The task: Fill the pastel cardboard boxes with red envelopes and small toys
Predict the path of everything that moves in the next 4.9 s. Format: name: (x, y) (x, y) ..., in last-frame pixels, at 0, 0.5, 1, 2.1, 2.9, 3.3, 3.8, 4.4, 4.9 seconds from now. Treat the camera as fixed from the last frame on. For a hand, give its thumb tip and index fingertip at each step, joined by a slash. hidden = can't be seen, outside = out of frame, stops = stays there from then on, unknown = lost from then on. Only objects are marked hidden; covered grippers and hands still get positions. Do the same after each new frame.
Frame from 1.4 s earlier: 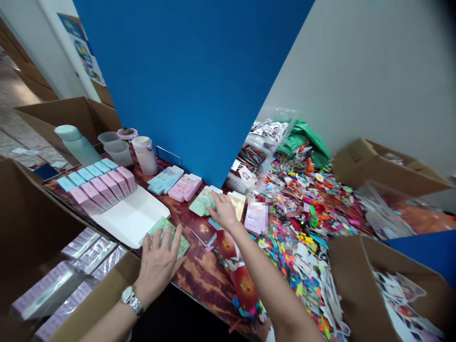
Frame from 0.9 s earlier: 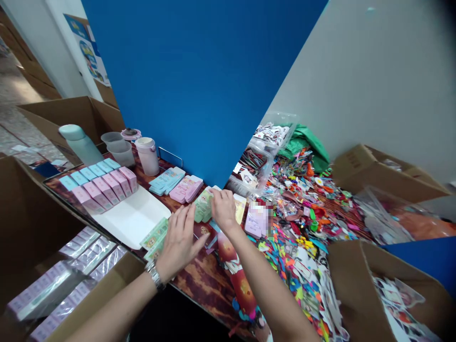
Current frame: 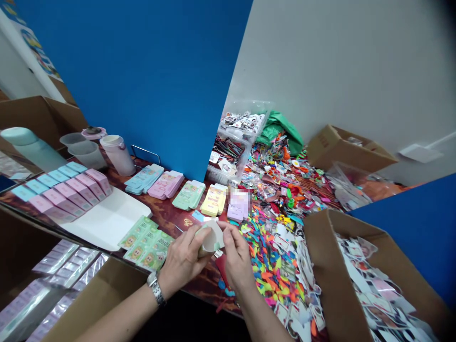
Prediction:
green cardboard box: (209, 238) (206, 239) (207, 243) (205, 249) (207, 246) (206, 251) (215, 258) (216, 261) (217, 262)
red envelope: hidden hidden hidden (231, 259) (240, 263) (229, 238) (220, 255) (220, 257) (222, 258)
small white toy packet: hidden hidden hidden hidden hidden hidden hidden (283, 241) (269, 242)
left hand: (207, 248)/(210, 227) (203, 250)/(201, 217) (201, 250)/(209, 223) (210, 265)/(205, 230) (210, 262)/(204, 234) (213, 261)/(205, 241) (217, 267)/(212, 243) (218, 270)/(213, 246) (219, 272)/(214, 247)
right hand: (223, 232)/(217, 222) (217, 243)/(211, 228) (213, 251)/(208, 233) (232, 268)/(236, 247) (245, 249)/(244, 251) (247, 246)/(244, 237) (254, 250)/(248, 242) (289, 236)/(287, 239) (274, 241)/(274, 241)

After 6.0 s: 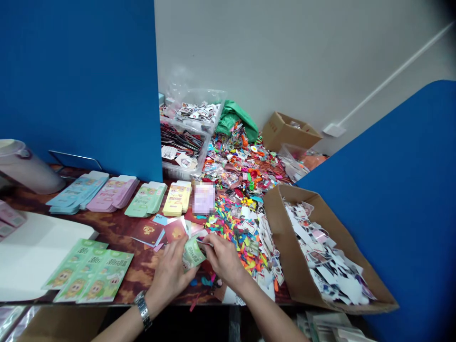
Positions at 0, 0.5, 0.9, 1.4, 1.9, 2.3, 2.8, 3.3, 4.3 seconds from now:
green cardboard box: (193, 253) (194, 245) (191, 245) (190, 244) (185, 242) (177, 252) (174, 255) (171, 258) (174, 263)
small clear-wrapped toy: hidden hidden (232, 193) (239, 189) (202, 225) (186, 235) hidden hidden hidden
left hand: (192, 261)/(189, 237) (197, 253)/(190, 225) (193, 253)/(187, 226) (193, 252)/(187, 226) (187, 250)/(182, 225) (178, 262)/(175, 233) (179, 262)/(173, 234) (179, 262)/(168, 232) (179, 272)/(175, 243)
right hand: (205, 245)/(201, 247) (226, 214)/(220, 211) (231, 195)/(237, 192) (239, 190)/(237, 189) (208, 227)/(204, 229) (192, 238)/(185, 231) (185, 244)/(181, 239) (190, 248)/(182, 243) (189, 255)/(182, 239)

